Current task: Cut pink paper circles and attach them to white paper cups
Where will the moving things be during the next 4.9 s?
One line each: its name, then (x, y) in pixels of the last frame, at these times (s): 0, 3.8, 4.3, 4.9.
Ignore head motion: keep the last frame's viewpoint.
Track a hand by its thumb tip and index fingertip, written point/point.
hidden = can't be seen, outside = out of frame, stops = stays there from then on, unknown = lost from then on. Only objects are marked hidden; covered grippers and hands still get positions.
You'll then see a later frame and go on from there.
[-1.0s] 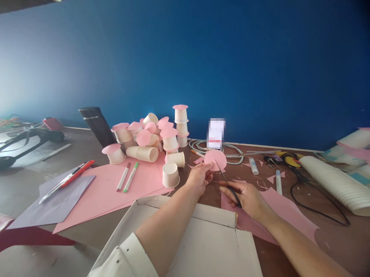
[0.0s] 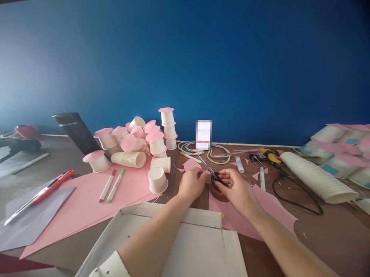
black-handled scissors: (213, 174) (210, 183) stops
white and light blue marker: (262, 178) (223, 132) (223, 156) (221, 157)
white paper cup: (158, 181) (158, 181) (156, 176) (154, 171)
white cardboard box lid: (179, 242) hidden (201, 247) (201, 247)
right hand: (216, 181)/(218, 174) (225, 129)/(223, 130) (225, 153)/(227, 157) (220, 154)/(222, 156)

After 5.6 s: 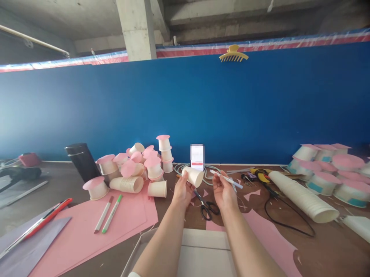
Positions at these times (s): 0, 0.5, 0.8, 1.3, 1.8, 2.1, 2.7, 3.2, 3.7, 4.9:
white and light blue marker: (227, 179) (223, 178) (219, 177) (218, 180) (221, 175) (216, 177) (217, 178) (217, 179) hidden (212, 178)
white paper cup: (193, 177) (195, 180) (189, 178) (189, 180) (193, 182) (196, 184) (199, 184) (201, 185) (205, 186) (189, 193)
left hand: (186, 171)/(188, 171) (186, 171)/(192, 172) (186, 172)/(185, 173) (181, 171)/(188, 172) (187, 173)/(194, 172) (190, 174)/(200, 174) (193, 174)/(200, 174) (196, 176)/(203, 176) (201, 177)/(205, 176) (198, 198)/(194, 182)
right hand: (218, 174)/(221, 172) (219, 174)/(218, 173) (218, 173)/(214, 173) (219, 175)/(216, 170) (218, 174)/(217, 170) (210, 175)/(210, 174) stops

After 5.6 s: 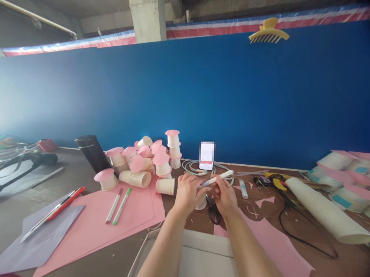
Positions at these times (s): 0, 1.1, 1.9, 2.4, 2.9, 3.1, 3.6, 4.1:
white and light blue marker: (218, 178) (227, 181) (225, 182) (224, 181) (231, 180) (229, 179) (222, 189) (213, 190)
white paper cup: (201, 202) (201, 202) (199, 195) (201, 192) (204, 185) (203, 182) (200, 180) (198, 181)
white paper cup with pink disc: (165, 186) (163, 188) (166, 202) stops
left hand: (209, 186)/(207, 182) (184, 185)/(184, 187) (202, 205)/(196, 186) (205, 197)/(198, 186) (201, 179)/(204, 179) (196, 176)/(202, 178) (194, 175)/(201, 175) (192, 175)/(201, 176)
right hand: (217, 176)/(213, 176) (225, 176)/(223, 179) (222, 176)/(221, 178) (221, 176)/(221, 178) (229, 176)/(227, 174) (227, 175)/(223, 172) (213, 185)/(219, 176) (209, 188)/(212, 179)

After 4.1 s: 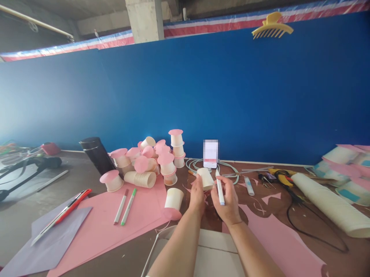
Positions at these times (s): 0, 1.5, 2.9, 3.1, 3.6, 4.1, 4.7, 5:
white and light blue marker: (220, 189) (218, 189) (221, 188) (222, 188) (230, 188) (237, 185) (242, 183) (230, 184)
white paper cup: (205, 179) (204, 170) (205, 170) (208, 170) (212, 176) (220, 179) (214, 176) (208, 172)
left hand: (198, 174)/(206, 174) (201, 177)/(202, 183) (208, 178)/(208, 179) (207, 179)/(205, 181) (204, 176)/(208, 176) (209, 176)/(214, 181) (206, 179)/(207, 179) (202, 177)/(203, 176)
right hand: (216, 187)/(218, 177) (215, 185)/(217, 178) (215, 184)/(214, 176) (215, 184)/(214, 175) (221, 181)/(222, 173) (232, 176)/(231, 173) (238, 175)/(240, 169) (222, 181)/(221, 173)

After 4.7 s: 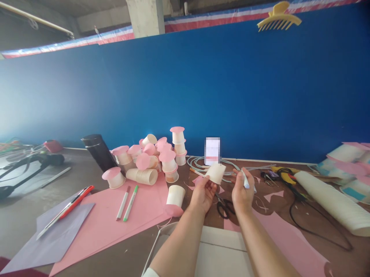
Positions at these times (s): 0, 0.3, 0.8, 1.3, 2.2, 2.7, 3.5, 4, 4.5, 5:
white and light blue marker: (245, 180) (232, 181) (231, 183) (231, 182) (230, 181) (230, 181) (229, 181) (227, 182) (227, 182) (240, 180)
right hand: (240, 172)/(243, 167) (224, 178)/(223, 170) (222, 179)/(220, 173) (222, 178)/(219, 174) (221, 178)/(219, 173) (221, 178)/(219, 174) (219, 179)/(218, 175) (218, 180)/(217, 176) (217, 180)/(216, 177) (231, 175)/(231, 170)

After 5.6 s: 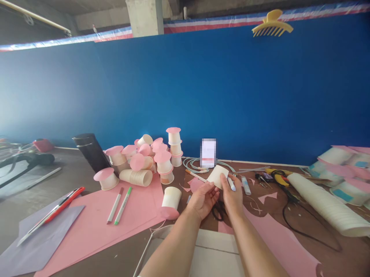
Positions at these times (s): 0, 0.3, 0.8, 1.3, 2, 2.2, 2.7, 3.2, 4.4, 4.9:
white paper cup: (218, 176) (215, 175) (209, 174) stops
left hand: (213, 183)/(213, 183) (211, 183)/(210, 183) (207, 181)/(207, 180) (210, 181)/(209, 180) (211, 181)/(209, 182) (210, 181)/(209, 182) (208, 181)/(208, 182) (207, 181)/(208, 181) stops
right hand: (223, 176)/(226, 174) (225, 175)/(231, 172) (218, 180)/(217, 174) stops

